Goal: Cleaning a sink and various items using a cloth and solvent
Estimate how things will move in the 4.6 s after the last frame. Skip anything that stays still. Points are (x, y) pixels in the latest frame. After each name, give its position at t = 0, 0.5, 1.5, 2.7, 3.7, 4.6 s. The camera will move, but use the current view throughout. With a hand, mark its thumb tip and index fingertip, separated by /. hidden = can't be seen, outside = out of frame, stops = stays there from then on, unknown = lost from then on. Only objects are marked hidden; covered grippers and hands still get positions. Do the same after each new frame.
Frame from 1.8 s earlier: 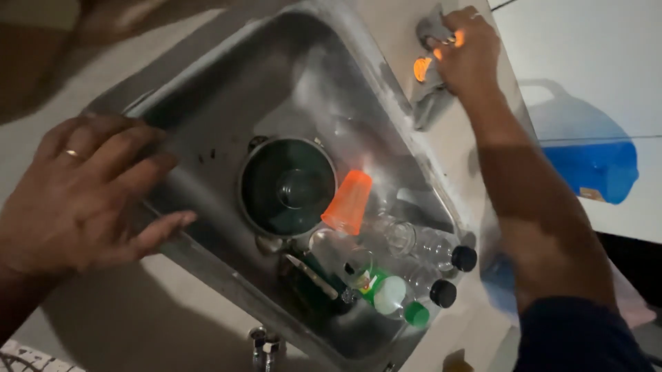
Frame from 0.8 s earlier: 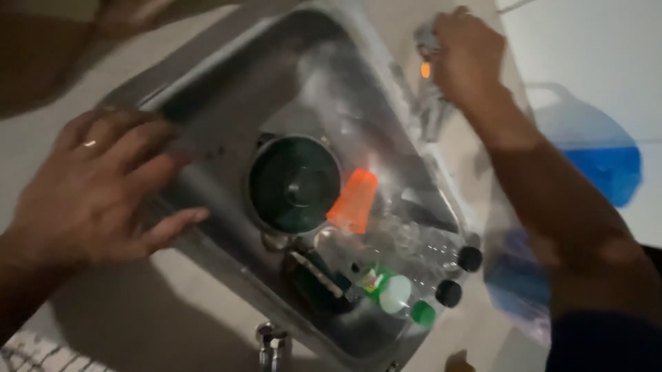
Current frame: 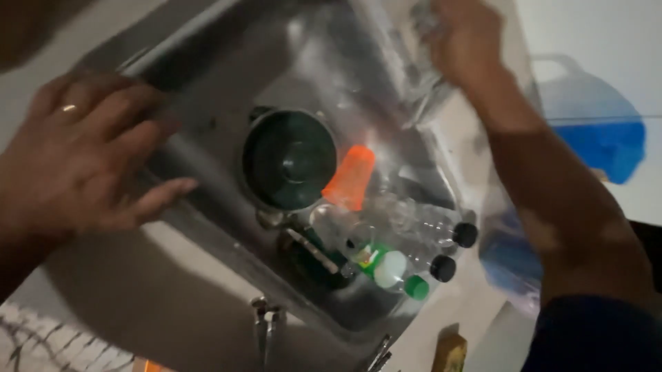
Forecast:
grey cloth: (426, 62) (434, 89) (429, 63) (456, 69) (454, 98) (448, 100)
left hand: (194, 189)/(176, 121) (191, 190)/(174, 117) (197, 191)/(184, 120) (196, 190)/(183, 125) (205, 188)/(189, 126) (204, 183)/(186, 120)
right hand: (433, 35)/(441, 28) (428, 67)/(440, 51) (425, 44)/(435, 25) (450, 63)/(459, 40) (461, 81)/(466, 59) (458, 79)/(457, 60)

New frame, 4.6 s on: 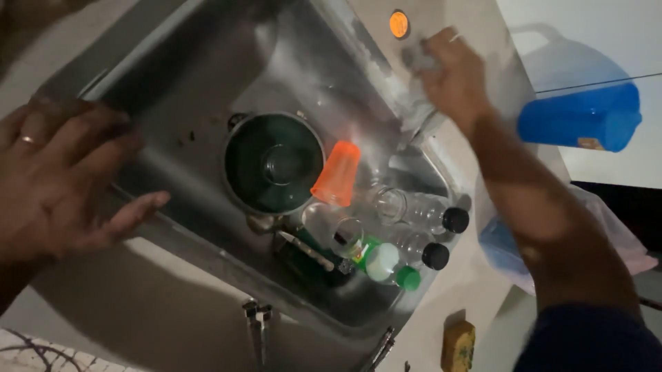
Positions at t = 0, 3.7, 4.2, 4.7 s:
grey cloth: (418, 88) (376, 63) (375, 60) (373, 56)
right hand: (425, 65)/(422, 46) (390, 46)/(395, 41) unknown

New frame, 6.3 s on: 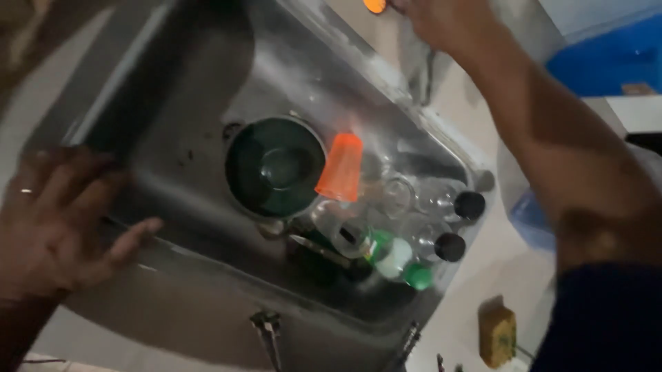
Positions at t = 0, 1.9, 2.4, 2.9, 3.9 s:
grey cloth: hidden hidden (427, 67) (416, 63) (393, 53)
left hand: (161, 226)/(129, 178) (159, 229)/(125, 180) (167, 238)/(132, 192) (163, 236)/(127, 186) (166, 237)/(131, 182)

